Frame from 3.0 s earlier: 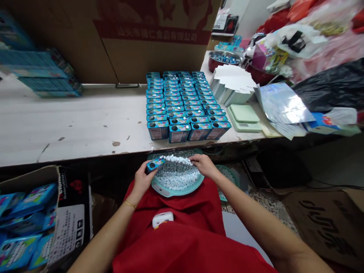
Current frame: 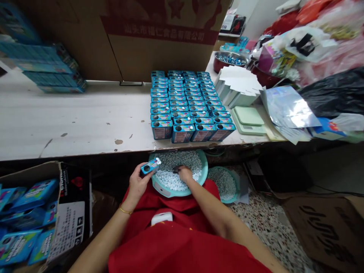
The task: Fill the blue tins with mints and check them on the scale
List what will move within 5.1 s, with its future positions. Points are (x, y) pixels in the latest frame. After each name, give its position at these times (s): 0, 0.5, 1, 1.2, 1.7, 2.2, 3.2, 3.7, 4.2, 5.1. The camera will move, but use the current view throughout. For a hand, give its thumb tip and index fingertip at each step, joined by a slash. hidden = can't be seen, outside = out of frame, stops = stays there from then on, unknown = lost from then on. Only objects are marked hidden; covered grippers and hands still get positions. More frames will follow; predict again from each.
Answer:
metal scoop: (177, 169) (177, 162) (177, 166) (186, 166) (175, 170) (176, 169) (184, 177) (179, 182) (181, 182) (178, 165)
blue mint tin: (150, 167) (157, 166) (165, 168) (161, 168) (151, 168) (163, 169) (163, 137) stops
blue mint tin: hidden hidden hidden hidden hidden hidden hidden hidden (31, 214) (143, 182)
left hand: (153, 171)/(149, 164) (159, 171)/(156, 163) (164, 173)/(164, 164) (161, 174)/(159, 164) (152, 173)/(149, 165) (162, 174)/(162, 164) (111, 161)/(100, 151) (47, 207)/(36, 196) (21, 233)/(25, 211) (141, 183)/(140, 177)
right hand: (181, 171)/(177, 170) (190, 165)/(184, 164) (188, 167)/(185, 169) (201, 167)/(196, 168) (186, 171)/(181, 171) (188, 169)/(184, 172) (192, 183)/(189, 181) (187, 186)/(186, 185) (189, 183)/(186, 183) (178, 166)/(174, 164)

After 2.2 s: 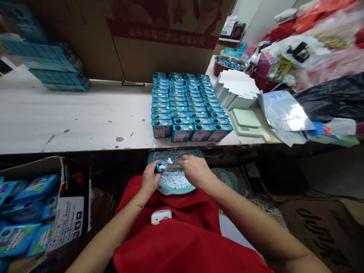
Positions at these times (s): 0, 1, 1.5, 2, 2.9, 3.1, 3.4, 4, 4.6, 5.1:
metal scoop: (175, 166) (182, 175) (177, 180) (179, 180) (176, 164) (175, 162) (180, 159) (180, 160) (178, 165) (177, 160)
blue mint tin: (162, 166) (162, 135) stops
blue mint tin: hidden hidden hidden (35, 204) (142, 178) (149, 170) (159, 163) (162, 165) (147, 165) (159, 163)
left hand: (161, 171)/(162, 162) (112, 157)/(102, 147) (48, 200)/(37, 189) (25, 220)/(28, 201) (140, 179)/(140, 173) (148, 174)/(147, 166) (161, 169)/(159, 160) (163, 170)/(162, 161) (148, 170)/(145, 163) (160, 168)/(160, 159)
right hand: (186, 166)/(182, 168) (189, 180)/(187, 179) (185, 183)/(184, 183) (186, 181)/(184, 181) (176, 165)/(172, 162) (184, 165)/(179, 162) (192, 162)/(185, 161) (193, 158)/(189, 160) (179, 167)/(174, 165) (193, 160)/(183, 161)

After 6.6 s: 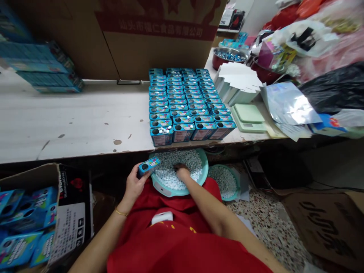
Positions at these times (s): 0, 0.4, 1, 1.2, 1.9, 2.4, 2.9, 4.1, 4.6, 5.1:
metal scoop: (177, 167) (179, 162) (175, 167) (182, 162) (173, 166) (175, 166) (177, 165) (179, 175) (191, 161) (185, 160)
blue mint tin: (148, 166) (151, 167) (163, 169) (161, 168) (145, 167) (161, 169) (156, 171) (122, 127) stops
blue mint tin: hidden hidden hidden hidden hidden hidden hidden hidden (16, 234) (120, 202)
left hand: (149, 172)/(145, 164) (153, 172)/(148, 164) (163, 175)/(164, 165) (160, 174)/(159, 165) (147, 173)/(142, 165) (161, 174)/(162, 164) (155, 178)/(154, 167) (42, 214)/(10, 221) outside/(7, 220) (120, 204)/(120, 188)
right hand: (179, 170)/(174, 167) (190, 165)/(185, 163) (188, 163)/(185, 167) (198, 163)/(192, 164) (183, 168)/(178, 167) (191, 164)/(184, 167) (194, 163)/(187, 165) (188, 180)/(187, 178) (201, 166)/(196, 164) (185, 164)/(183, 162)

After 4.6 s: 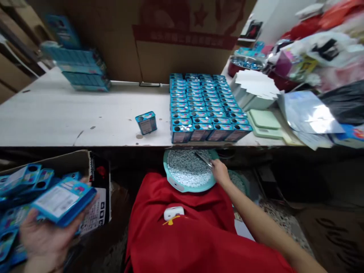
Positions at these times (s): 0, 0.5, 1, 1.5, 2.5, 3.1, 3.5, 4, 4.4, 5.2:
metal scoop: (204, 160) (198, 159) (198, 165) (191, 160) (204, 160) (188, 164) (195, 159) (198, 159) (197, 167) (196, 161)
blue mint tin: (64, 202) (142, 188) (158, 175) (167, 167) (173, 162) (165, 162) (177, 162) (178, 164) (171, 162) (179, 164)
left hand: (36, 208)/(56, 190) (143, 190)/(141, 177) (162, 179)/(157, 171) (170, 171)/(166, 164) (175, 167)/(171, 158) (169, 167)/(163, 158) (179, 168)/(177, 158) (180, 169)/(179, 160) (174, 167)/(170, 158) (181, 169)/(180, 159)
right hand: (214, 166)/(209, 164) (199, 162)/(195, 160) (206, 167)/(202, 167) (202, 164)/(196, 161) (218, 161)/(211, 162) (199, 167)/(194, 165) (210, 160)/(201, 159) (209, 159)/(205, 162) (206, 168)/(201, 168) (212, 161)/(202, 162)

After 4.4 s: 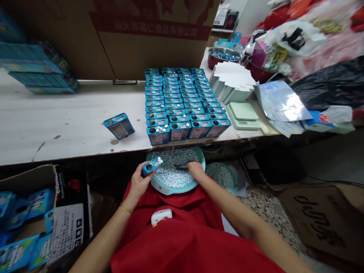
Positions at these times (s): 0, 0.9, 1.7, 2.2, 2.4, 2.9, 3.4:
metal scoop: (181, 168) (176, 164) (180, 167) (173, 164) (176, 161) (174, 166) (190, 160)
blue mint tin: (151, 167) (159, 168) (152, 167) (144, 167) (154, 166) (162, 169) (165, 166)
left hand: (154, 172)/(150, 163) (162, 173)/(161, 163) (155, 173)/(151, 164) (149, 172)/(143, 164) (156, 172)/(152, 163) (162, 174)/(162, 164) (167, 173)/(162, 163)
right hand: (190, 167)/(186, 167) (191, 162)/(182, 164) (190, 167)/(187, 168) (184, 167)/(178, 165) (189, 165)/(183, 163) (186, 164)/(182, 166) (208, 161)/(199, 160)

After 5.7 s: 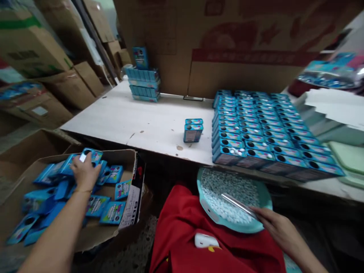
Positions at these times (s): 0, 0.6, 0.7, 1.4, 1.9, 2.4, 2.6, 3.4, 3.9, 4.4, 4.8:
metal scoop: (240, 206) (268, 225) (268, 228) (249, 215) (253, 196) (228, 190) (229, 188) (255, 194) (233, 196) (237, 187) (247, 195)
blue mint tin: (91, 159) (190, 160) (177, 153) (179, 151) (183, 144) stops
blue mint tin: (89, 155) (199, 157) (183, 149) (185, 148) (201, 225) (201, 200) (210, 190) (229, 191) (214, 181) (215, 181) (225, 189)
left hand: (107, 161)/(99, 149) (193, 164)/(188, 150) (182, 152)/(180, 145) (184, 156)/(172, 143) (200, 232)/(198, 216) (202, 203)/(196, 191) (212, 194)/(207, 182) (230, 198)/(231, 187) (216, 188)/(211, 177) (219, 188)/(213, 176) (226, 196)/(227, 184)
right hand: (256, 215)/(248, 210) (293, 241)/(275, 232) (292, 242)/(274, 233) (268, 228)/(255, 221) (267, 206)/(260, 205) (228, 193)/(222, 188) (240, 196)/(233, 191) (267, 198)/(258, 198) (243, 201)/(235, 197) (254, 198)/(245, 191) (275, 205)/(261, 204)

